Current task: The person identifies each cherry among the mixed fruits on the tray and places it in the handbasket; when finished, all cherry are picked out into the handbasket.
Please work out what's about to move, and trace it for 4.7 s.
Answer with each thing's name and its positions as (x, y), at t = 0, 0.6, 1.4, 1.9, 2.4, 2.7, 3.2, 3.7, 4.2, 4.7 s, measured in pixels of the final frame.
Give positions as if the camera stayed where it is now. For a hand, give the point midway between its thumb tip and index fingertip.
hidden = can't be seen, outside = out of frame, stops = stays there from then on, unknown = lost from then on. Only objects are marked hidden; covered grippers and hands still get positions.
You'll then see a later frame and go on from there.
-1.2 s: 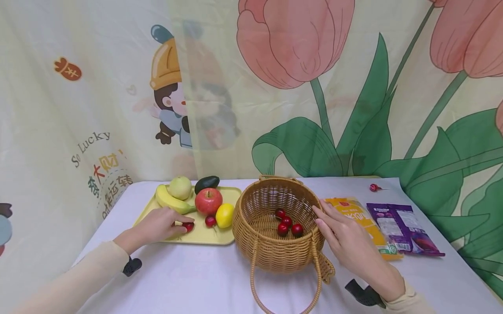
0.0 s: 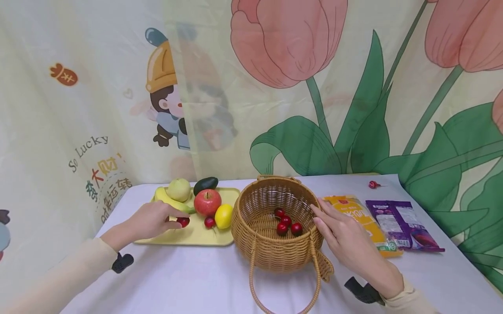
dark red cherry: (184, 222) (218, 206) (276, 200) (297, 209) (304, 217) (303, 217) hidden hidden hidden hidden
left hand: (183, 225) (217, 209) (277, 203) (299, 212) (304, 219) (303, 219) (304, 219) (303, 219) (304, 199) (238, 190)

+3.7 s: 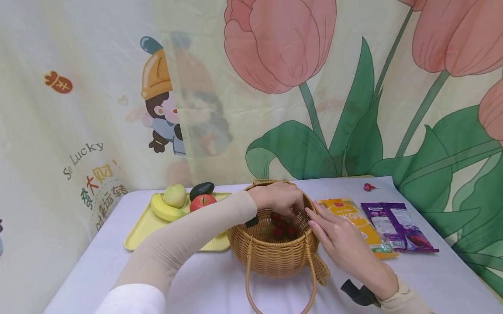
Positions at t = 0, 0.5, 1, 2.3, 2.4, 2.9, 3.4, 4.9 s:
dark red cherry: (206, 228) (206, 228) (206, 228) (206, 227) (206, 227) (206, 227) (198, 229) (279, 195)
left hand: (299, 222) (299, 201) (233, 194) (205, 229) (206, 229) (206, 230) (197, 231) (279, 196)

